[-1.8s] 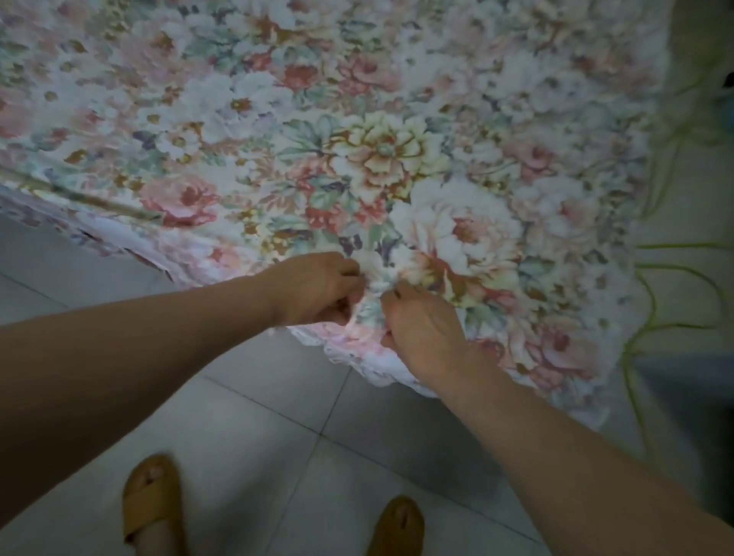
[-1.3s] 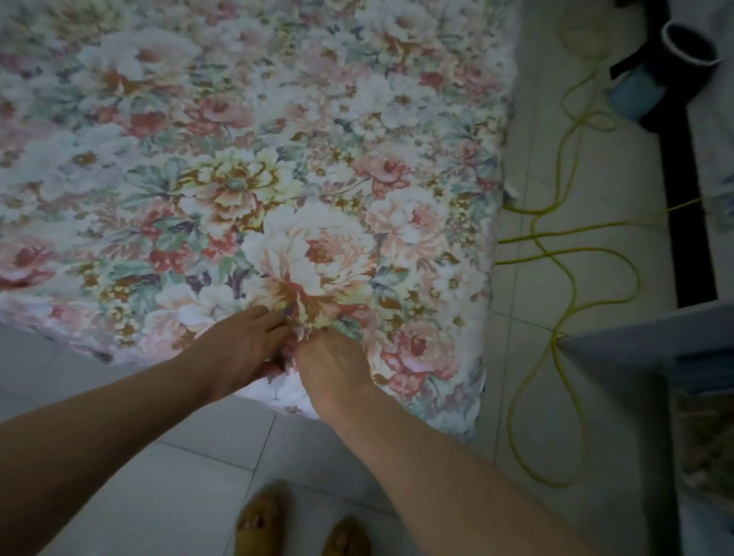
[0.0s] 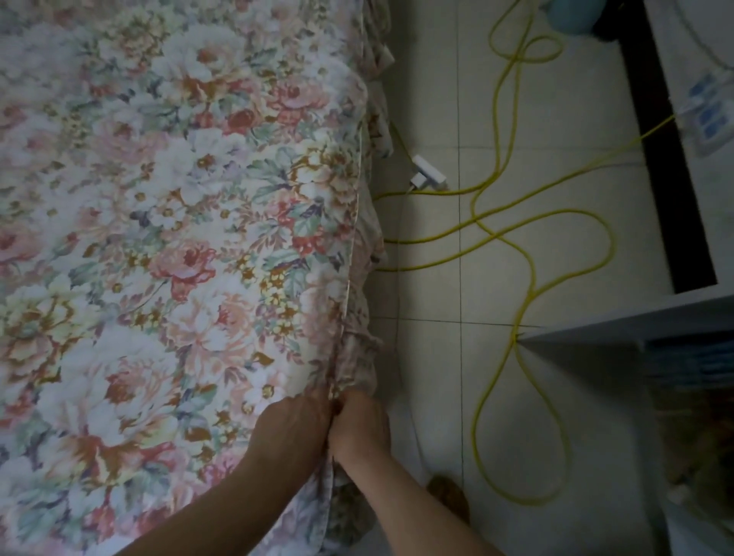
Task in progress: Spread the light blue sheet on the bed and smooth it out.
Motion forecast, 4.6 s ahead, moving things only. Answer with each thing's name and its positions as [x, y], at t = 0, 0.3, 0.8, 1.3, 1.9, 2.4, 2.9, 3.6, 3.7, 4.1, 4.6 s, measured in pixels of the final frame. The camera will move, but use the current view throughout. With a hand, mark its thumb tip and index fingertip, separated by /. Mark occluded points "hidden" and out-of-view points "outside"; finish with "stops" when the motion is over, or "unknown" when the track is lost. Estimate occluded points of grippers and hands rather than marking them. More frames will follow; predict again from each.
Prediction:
floral bed sheet: [178, 241] [166, 251] [178, 275] [181, 267] [132, 224] [114, 247] [115, 254] [117, 263] [113, 267] [72, 257] [2, 262]
left hand: [328, 399]/[326, 383] [329, 413]/[326, 423] [340, 397]/[332, 412] [346, 424]/[353, 417] [98, 504]/[89, 470] outside outside outside outside outside outside
right hand: [338, 400]/[334, 403] [332, 390]/[332, 398] [342, 358]/[344, 362] [360, 376]/[365, 376] [120, 480]/[107, 465] outside unknown

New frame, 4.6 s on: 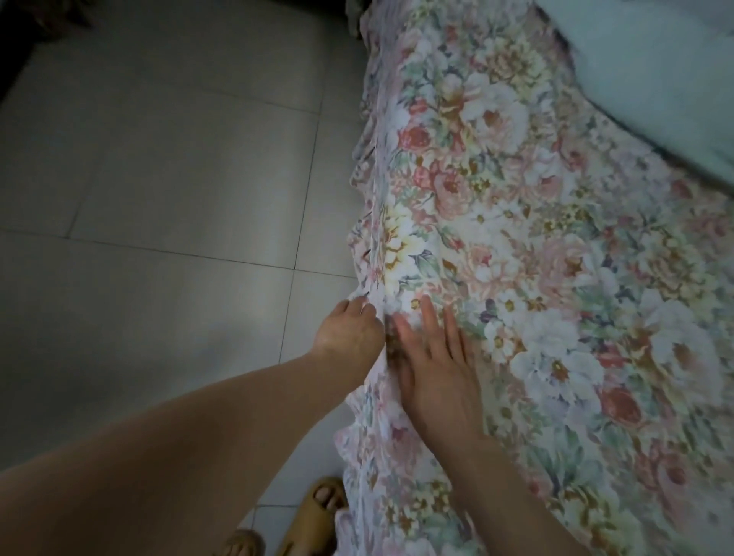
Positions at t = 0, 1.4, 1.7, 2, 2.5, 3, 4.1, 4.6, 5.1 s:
floral bed sheet: [550, 298] [530, 190] stops
light blue sheet: [654, 75] [654, 75] [654, 75] [654, 75] [654, 75] [654, 75] outside [557, 28] outside
left hand: [359, 338]/[376, 304] [390, 102]/[420, 70] [449, 64]/[473, 33] outside outside outside outside outside outside
right hand: [406, 347]/[406, 305] [455, 101]/[471, 83] [462, 60]/[455, 57] outside outside outside outside outside outside

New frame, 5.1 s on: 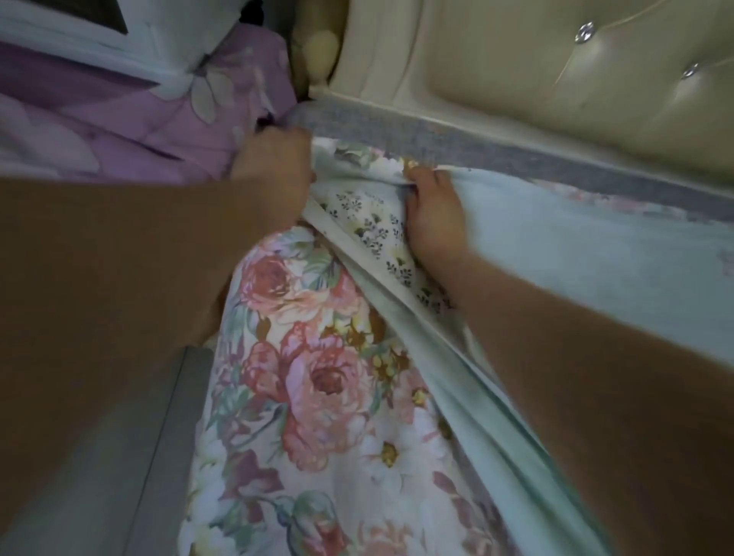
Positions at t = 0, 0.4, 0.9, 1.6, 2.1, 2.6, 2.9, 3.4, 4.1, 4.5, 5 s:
light blue sheet: [550, 264] [570, 271] [567, 238] [624, 303] [733, 351] [564, 361] [573, 345] [562, 344] outside outside hidden
left hand: [293, 164]/[284, 155] [314, 173]/[280, 132] [305, 132]/[291, 136] [313, 149]/[287, 119] [434, 303]/[450, 304] [225, 301]/[245, 308] [269, 204]/[280, 194] [264, 221]/[282, 182] [559, 544]/[593, 525] outside outside
right hand: [414, 182]/[402, 178] [384, 194]/[389, 162] [410, 141]/[405, 132] [422, 206]/[424, 158] [479, 402]/[494, 424] [213, 394]/[221, 393] [276, 307]/[300, 340] [237, 308]/[246, 325] outside outside unknown

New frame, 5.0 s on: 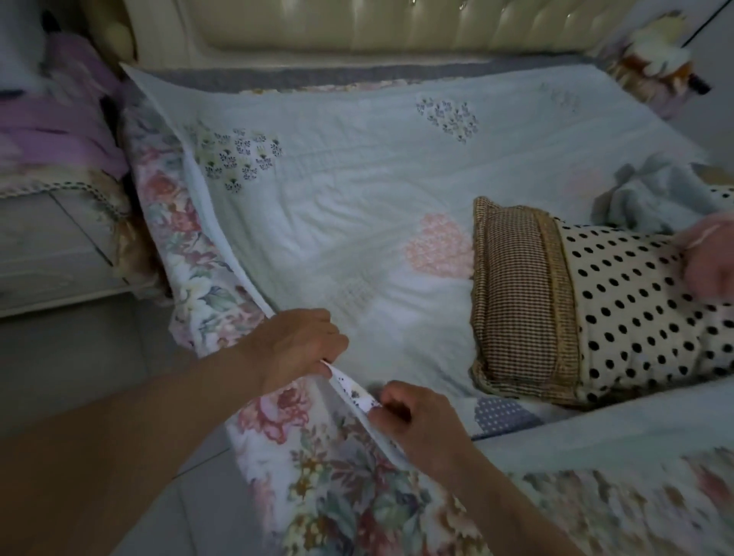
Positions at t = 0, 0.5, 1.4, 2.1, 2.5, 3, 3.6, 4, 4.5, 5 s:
light blue sheet: [401, 218] [361, 250] [405, 274] [439, 295] [430, 331] [445, 407] [419, 364] [625, 227] stops
polka dot pillow: [637, 310] [637, 310] [637, 310] [637, 310] [637, 310] [637, 310] [637, 310] [637, 310] [533, 426] [515, 403]
left hand: [330, 374]/[321, 361] [215, 407]/[216, 409] [385, 422]/[398, 414] [448, 501]/[465, 511] outside outside outside outside [688, 487]/[604, 425] [616, 433]/[552, 401]
right hand: [371, 401]/[387, 410] [239, 463]/[246, 461] [539, 466]/[520, 428] [602, 554]/[595, 551] outside outside outside outside outside/[724, 437] [617, 411]/[652, 360]

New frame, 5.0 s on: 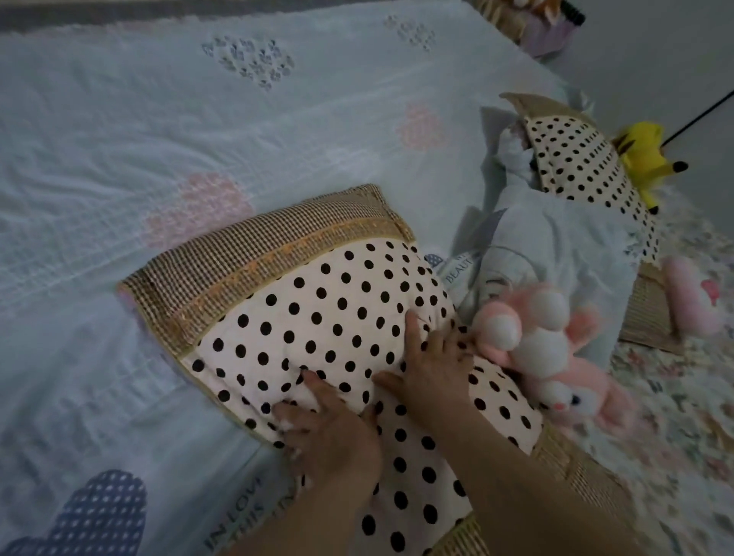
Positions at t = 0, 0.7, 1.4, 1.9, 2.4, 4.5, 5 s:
light blue sheet: [287, 166] [287, 166] [287, 166] [287, 166] [287, 166] hidden [506, 235]
polka dot pillow: [361, 367] [273, 324] [121, 228] stops
pink plush rabbit: [548, 355] [548, 355] [548, 355] [484, 375] [401, 244] [319, 220] [319, 220]
left hand: [369, 392]/[298, 370] [129, 220]/[102, 128] [432, 328]/[428, 264] [467, 381]/[494, 344] [411, 219]/[429, 211] [554, 272]/[576, 240] [497, 281]/[502, 280]
right hand: [377, 369]/[417, 308] [297, 212]/[277, 175] [462, 322]/[502, 280] [470, 416]/[509, 352] [416, 266]/[439, 227] unknown

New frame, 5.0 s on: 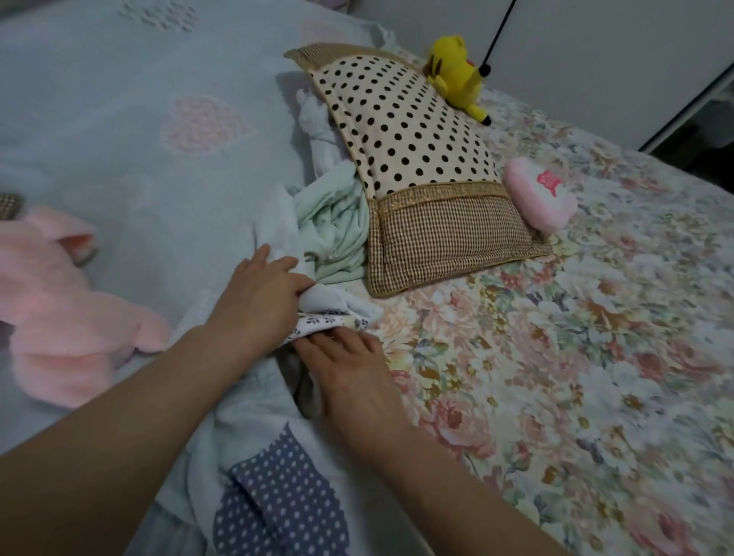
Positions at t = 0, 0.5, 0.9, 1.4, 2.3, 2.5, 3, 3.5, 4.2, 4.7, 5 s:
light blue sheet: [229, 241] [241, 255] [209, 270] [176, 304] outside outside hidden hidden hidden hidden hidden
left hand: [296, 283]/[315, 274] [223, 308]/[234, 296] [262, 344]/[273, 299] outside unknown
right hand: [310, 378]/[296, 336] [347, 371]/[322, 299] [292, 446]/[292, 442] outside unknown

